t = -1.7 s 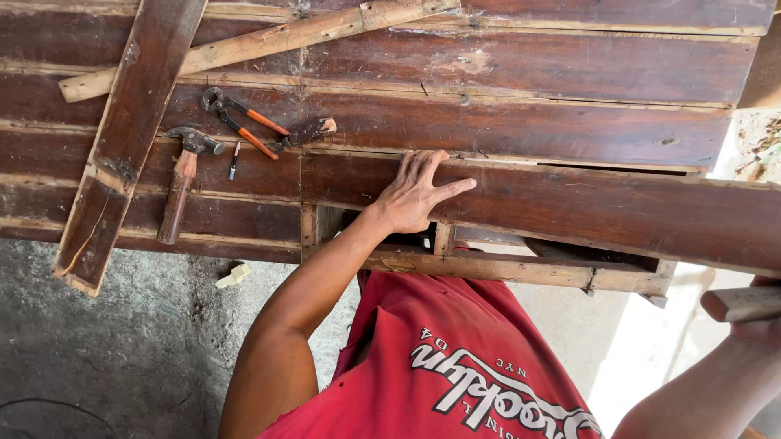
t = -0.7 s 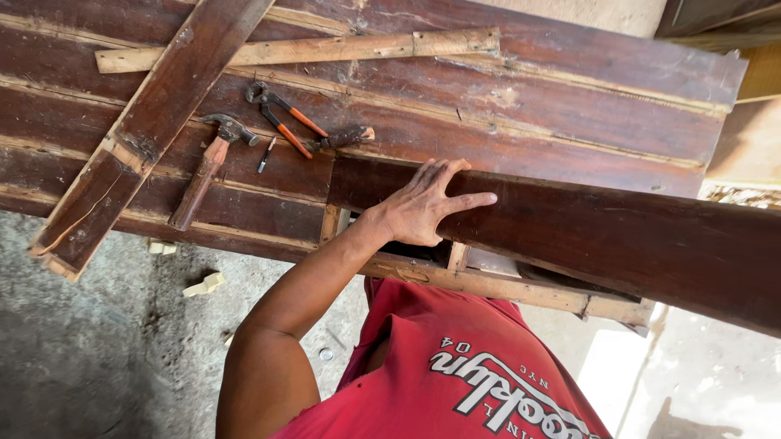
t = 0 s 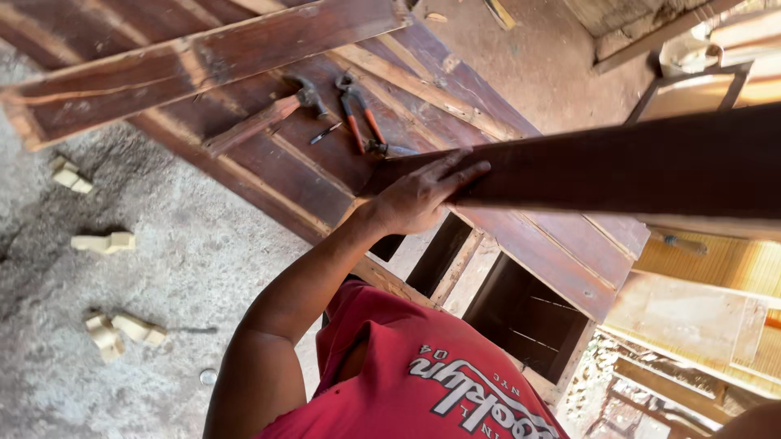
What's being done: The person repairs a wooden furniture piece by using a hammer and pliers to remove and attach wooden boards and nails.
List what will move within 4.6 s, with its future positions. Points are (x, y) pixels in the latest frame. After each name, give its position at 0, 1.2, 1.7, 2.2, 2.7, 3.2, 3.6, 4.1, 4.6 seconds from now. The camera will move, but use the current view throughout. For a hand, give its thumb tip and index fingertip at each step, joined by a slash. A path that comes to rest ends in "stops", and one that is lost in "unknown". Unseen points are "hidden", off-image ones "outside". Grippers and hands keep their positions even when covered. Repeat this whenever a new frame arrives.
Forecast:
long dark reddish-brown wooden board: (586, 171) (295, 124) (309, 132) (324, 141) (260, 190) (243, 236) (138, 143) (206, 168) (199, 149)
shiny claw hammer with pale wooden handle: hidden (573, 398) (563, 397) (580, 364) (567, 246) (545, 220) (546, 233) stops
pincer pliers with orange handles: (358, 113) (358, 113) (358, 113) (358, 113) (358, 113) (358, 113) (358, 113) (354, 114) (364, 96)
left hand: (442, 198)/(486, 162) (305, 129)/(291, 121) unknown
right hand: (656, 224)/(672, 204) (558, 399)/(564, 403) (553, 397)/(555, 395) (566, 367)/(568, 366) (557, 257)/(558, 255) (514, 238)/(526, 221) (377, 171)/(384, 153) (355, 137)/(366, 118) (373, 113)/(378, 101)

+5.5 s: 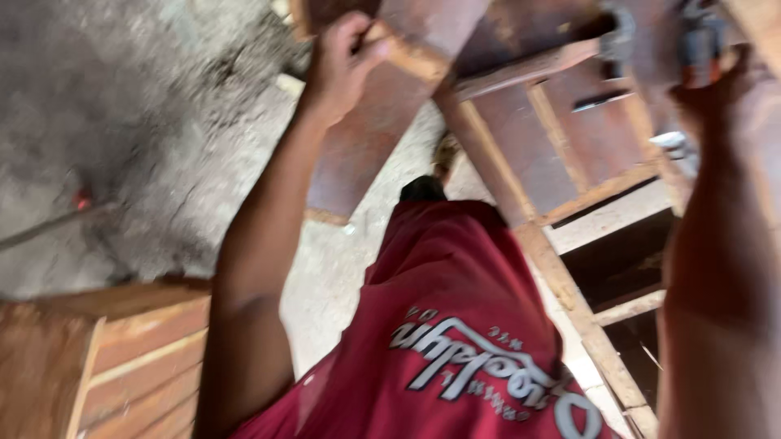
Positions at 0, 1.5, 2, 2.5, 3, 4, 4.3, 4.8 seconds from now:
long dark reddish-brown wooden board: (409, 55) (354, 126) stops
pincer pliers with orange handles: (700, 49) (629, 208) (614, 201) (619, 198) (618, 199) (633, 200) (637, 227) (610, 257)
left hand: (383, 52)/(373, 51) (529, 211)/(565, 171) (541, 193)/(556, 172) (541, 233)/(540, 233) (548, 232)/(556, 197) (543, 230)/(549, 198) (547, 237)/(550, 205) (578, 225)/(580, 228)
right hand: (646, 85)/(679, 70) (624, 240)/(632, 236) (615, 220)/(626, 212) (641, 208)/(652, 202) (649, 208)/(658, 189) (670, 210)/(646, 189) (672, 234)/(651, 204) (618, 280)/(613, 247)

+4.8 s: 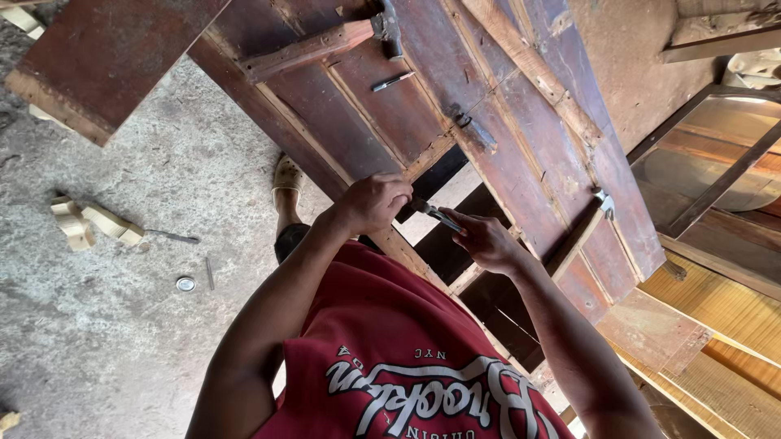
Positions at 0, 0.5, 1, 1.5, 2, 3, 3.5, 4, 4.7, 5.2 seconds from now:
pincer pliers with orange handles: (439, 216) (463, 158) (449, 151) (447, 151) (452, 144) (461, 150) (451, 161) (468, 218) (398, 238) (374, 188)
short chisel with worn dark handle: (473, 128) (473, 128) (473, 128) (473, 128) (473, 128) (473, 128) (473, 128) (473, 128) (386, 15) (290, 25)
left hand: (407, 194)/(410, 197) (378, 160)/(370, 113) (385, 202)/(380, 143) (385, 205)/(379, 148) (380, 195)/(375, 139) (380, 207)/(377, 147) (378, 205)/(381, 146) (399, 182)/(394, 142) (366, 37)/(367, 13) (336, 92)/(340, 51)
right hand: (451, 237)/(440, 206) (483, 164)/(474, 147) (471, 158)/(463, 126) (466, 149)/(467, 132) (485, 140)/(468, 127) (504, 155)/(467, 144) (477, 174)/(461, 150) (470, 239)/(475, 213) (396, 268)/(403, 241) (377, 212)/(372, 183)

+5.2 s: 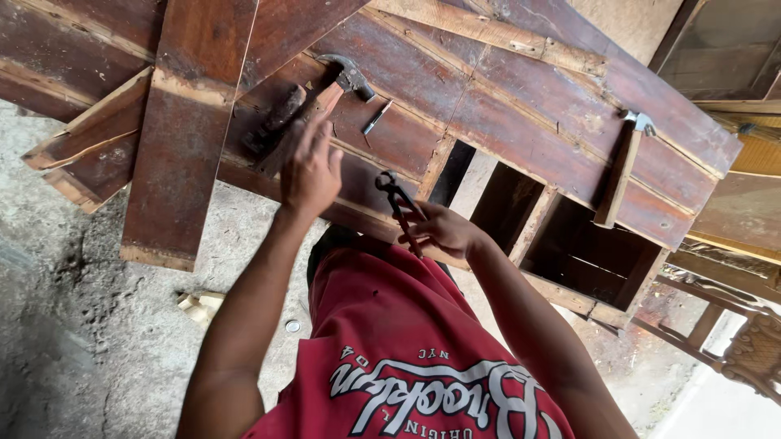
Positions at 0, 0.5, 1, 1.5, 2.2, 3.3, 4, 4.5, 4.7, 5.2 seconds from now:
pincer pliers with orange handles: (402, 210) (473, 236) (494, 210) (471, 154) (461, 139) (458, 135) (461, 147) (456, 159) (462, 160) (450, 177)
left hand: (337, 149)/(326, 116) (442, 189)/(449, 145) (437, 197)/(437, 181) (457, 176)/(459, 185) (458, 155)/(470, 170) (457, 176)/(464, 183) (475, 141)/(477, 169) (461, 177)/(460, 187) (419, 206)/(418, 194) (315, 210)/(321, 202)
right hand: (412, 230)/(399, 205) (477, 260)/(468, 231) (497, 229)/(487, 215) (470, 174)/(459, 168) (469, 150)/(460, 157) (462, 147)/(478, 138) (462, 177)/(465, 150) (443, 195)/(462, 157) (460, 188)/(469, 154) (437, 219)/(454, 182)

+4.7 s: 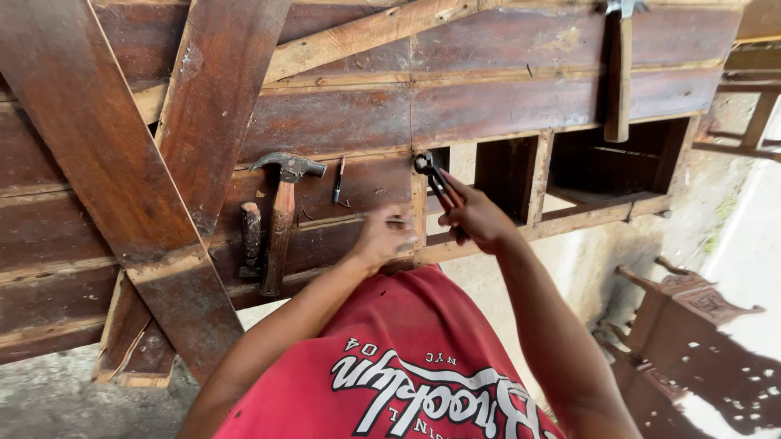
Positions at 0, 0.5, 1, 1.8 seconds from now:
pincer pliers with orange handles: (438, 184) (434, 188) (340, 239) (524, 233)
left hand: (418, 236)/(412, 222) (330, 286)/(331, 278) (293, 344)/(300, 335) (376, 350)/(369, 350)
right hand: (449, 220)/(442, 167) (440, 235)/(440, 190) (368, 258)/(357, 252) (531, 271)/(518, 254)

